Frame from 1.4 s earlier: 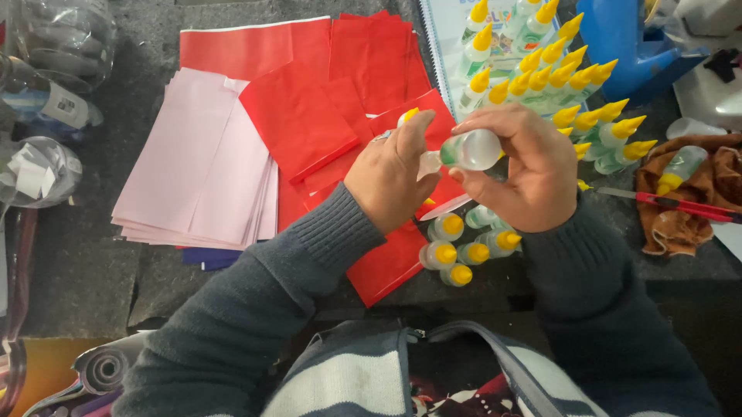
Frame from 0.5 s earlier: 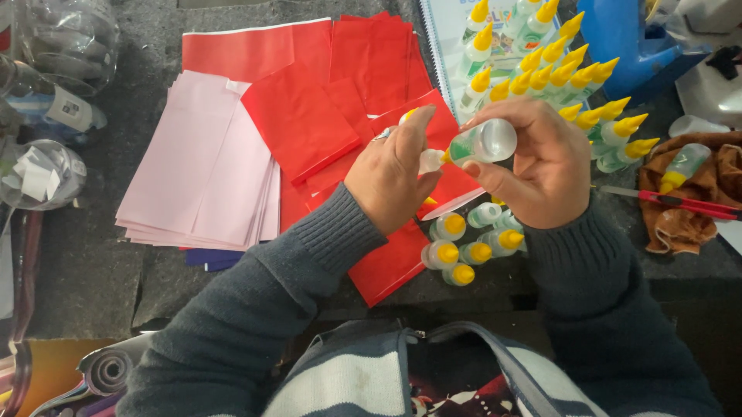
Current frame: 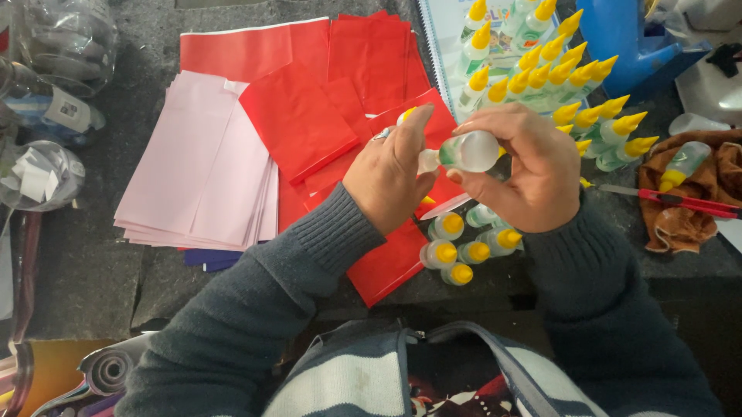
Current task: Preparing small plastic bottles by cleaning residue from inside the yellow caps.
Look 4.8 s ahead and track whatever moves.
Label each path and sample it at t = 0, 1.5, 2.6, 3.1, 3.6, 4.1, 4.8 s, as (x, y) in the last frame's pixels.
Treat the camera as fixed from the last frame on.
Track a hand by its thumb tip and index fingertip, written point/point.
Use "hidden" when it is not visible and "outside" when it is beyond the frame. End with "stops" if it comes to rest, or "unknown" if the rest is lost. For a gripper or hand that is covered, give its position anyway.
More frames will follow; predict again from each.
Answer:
larger clear bottle with yellow nozzle: (468, 152) (472, 131) (457, 138) (456, 143) (457, 141) (453, 140) (452, 137)
left hand: (431, 178)/(427, 108) (434, 175)/(428, 107) (428, 181)/(430, 110) (429, 185)/(428, 110) (429, 190)/(428, 112) (435, 197)/(428, 109) (446, 175)/(451, 120)
right hand: (453, 171)/(470, 124) (465, 142)/(475, 122) (446, 147)/(460, 127) (445, 153)/(458, 129) (446, 150)/(458, 129) (446, 152)/(454, 130) (445, 140)/(449, 127)

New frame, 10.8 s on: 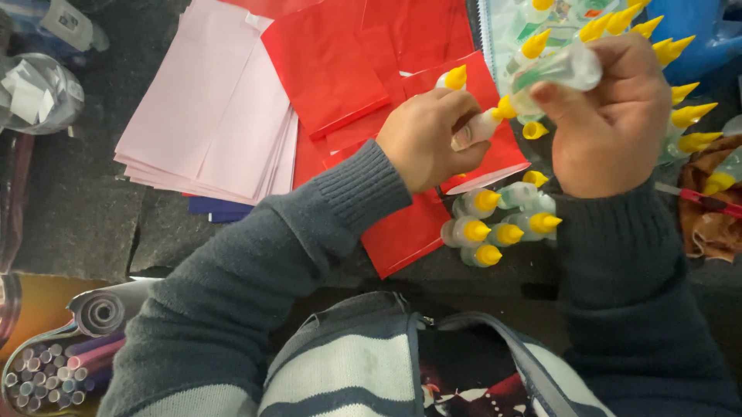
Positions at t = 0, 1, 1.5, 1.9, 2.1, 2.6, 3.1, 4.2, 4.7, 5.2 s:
larger clear bottle with yellow nozzle: (553, 79) (609, 64) (619, 71) (620, 76) (637, 73) (676, 29) (644, 47) outside (667, 109) (573, 130)
small clear plastic bottle: (473, 131) (487, 121) (488, 119) (489, 117) (488, 120) (480, 109) (481, 117) (477, 102) (479, 109) (477, 121)
left hand: (481, 141)/(472, 122) (493, 142)/(492, 103) (488, 141)/(493, 102) (487, 141)/(499, 102) (479, 136)/(496, 108) (464, 108)/(497, 85) (476, 135)/(484, 98) (473, 123)/(484, 82) (472, 131)/(490, 88) (473, 146)/(485, 103)
right hand: (538, 84)/(572, 63) (607, 70)/(629, 52) (603, 90)/(642, 48) (592, 100)/(642, 52) (610, 103)/(651, 45) (681, 50)/(673, 16) (646, 65)/(649, 26) (738, 57)/outside (625, 143)/(659, 78) (547, 154)/(573, 109)

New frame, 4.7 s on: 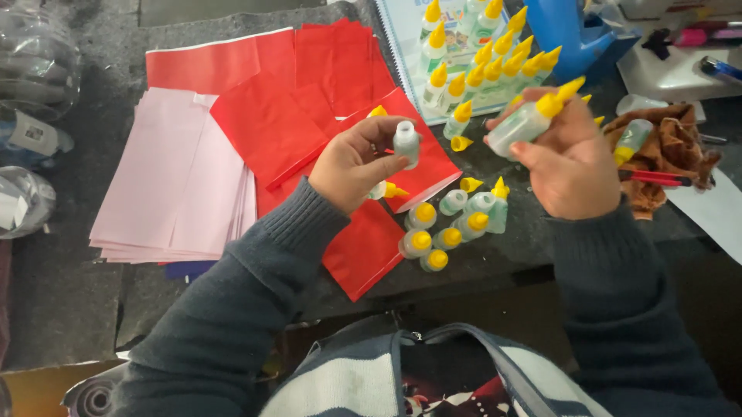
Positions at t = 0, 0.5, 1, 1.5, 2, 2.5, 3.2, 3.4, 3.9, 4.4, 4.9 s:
larger clear bottle with yellow nozzle: (527, 122) (483, 147) (478, 153) stops
small clear plastic bottle: (406, 144) (408, 153) (408, 154) (418, 169) (418, 169) (419, 168) (424, 173) (423, 169) (416, 165) (410, 164) (422, 169)
yellow nozzle cap: (470, 184) (470, 184) (470, 184) (469, 183) (493, 165) (448, 156) (448, 159) (448, 159) (436, 157) (439, 149) (449, 163)
left hand: (404, 162)/(411, 126) (409, 174)/(411, 138) (409, 173)/(412, 141) (417, 188)/(427, 154) (419, 188)/(427, 155) (426, 186)/(428, 152) (416, 170)/(437, 165) (416, 167)/(436, 160) (416, 168)/(429, 156) (428, 189)/(419, 134) (424, 184)/(440, 162)
right hand: (519, 150)/(526, 99) (473, 170)/(482, 130) (512, 177)/(513, 167) (477, 193)/(469, 172) (501, 176)/(494, 155) (463, 163)/(453, 146) (457, 173)/(445, 146) (449, 176)/(450, 150) (441, 174)/(435, 144) (437, 166)/(439, 146) (448, 184)/(454, 153)

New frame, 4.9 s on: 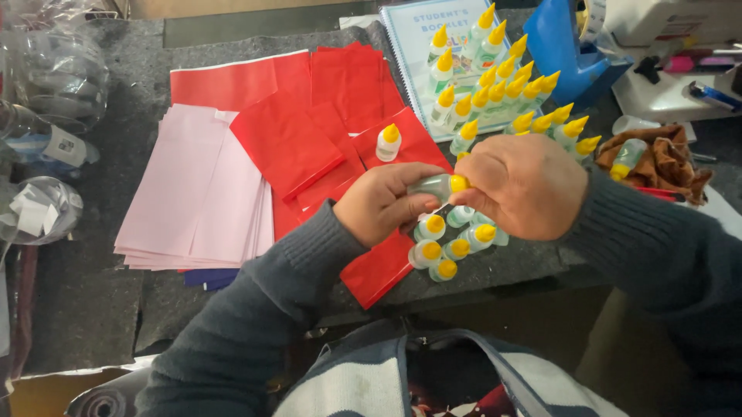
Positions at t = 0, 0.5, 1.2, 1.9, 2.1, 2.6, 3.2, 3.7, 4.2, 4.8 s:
small clear plastic bottle: (431, 188) (430, 177) (501, 72) (500, 46) (491, 48) (428, 172) (417, 177) (410, 175) (450, 145) (585, 72)
yellow nozzle cap: (459, 183) (451, 168) (521, 53) (525, 19) (515, 19) (449, 149) (433, 155) (424, 150) (464, 112) (540, 82)
left hand: (433, 202)/(448, 182) (436, 200)/(432, 151) (418, 192)/(397, 191) (412, 181)/(391, 188) (412, 185)/(407, 177) (426, 206)/(412, 151) (425, 199)/(417, 176) (424, 197)/(408, 173) (411, 187)/(408, 173) (379, 168)/(383, 158)
right hand: (456, 203)/(462, 174) (449, 164)/(467, 186) (522, 71)/(507, 49) (521, 34)/(519, 17) (513, 36)/(506, 21) (460, 171)/(436, 147) (441, 159)/(439, 151) (436, 156)/(430, 143) (466, 148)/(444, 122) (583, 78)/(580, 76)

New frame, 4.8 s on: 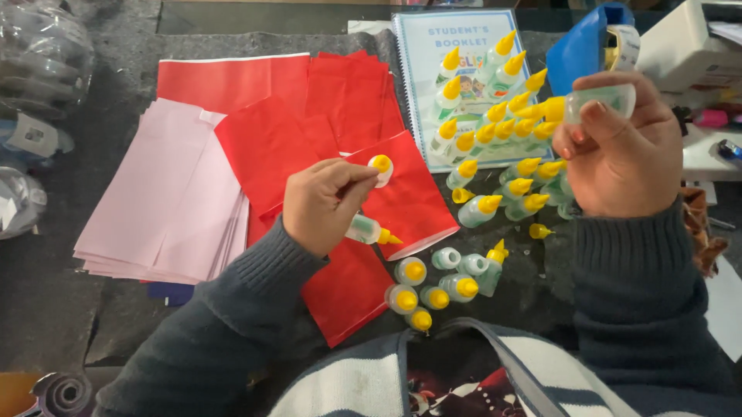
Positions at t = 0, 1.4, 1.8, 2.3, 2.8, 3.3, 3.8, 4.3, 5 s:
small clear plastic bottle: (599, 104) (564, 205) (533, 209) (551, 197) (530, 174) (468, 179) stops
yellow nozzle cap: (550, 110) (526, 215) (498, 219) (510, 210) (487, 192) (444, 201) stops
small clear plastic bottle: (446, 258) (446, 258) (446, 258) (458, 222) (436, 209) (426, 214) (426, 209) stops
left hand: (368, 182)/(374, 171) (391, 216)/(388, 210) (429, 230)/(436, 212) (452, 224)/(451, 204) (434, 210)/(431, 197) (435, 227)/(419, 208) (438, 222)/(418, 203) (434, 224)/(417, 207) (437, 228)/(420, 204)
right hand: (596, 111)/(593, 107) (561, 209)/(555, 192) (524, 222)/(522, 196) (541, 209)/(541, 185) (522, 184)/(521, 163) (443, 195)/(465, 177) (443, 186)/(463, 174) (448, 183)/(477, 171) (446, 187)/(474, 173)

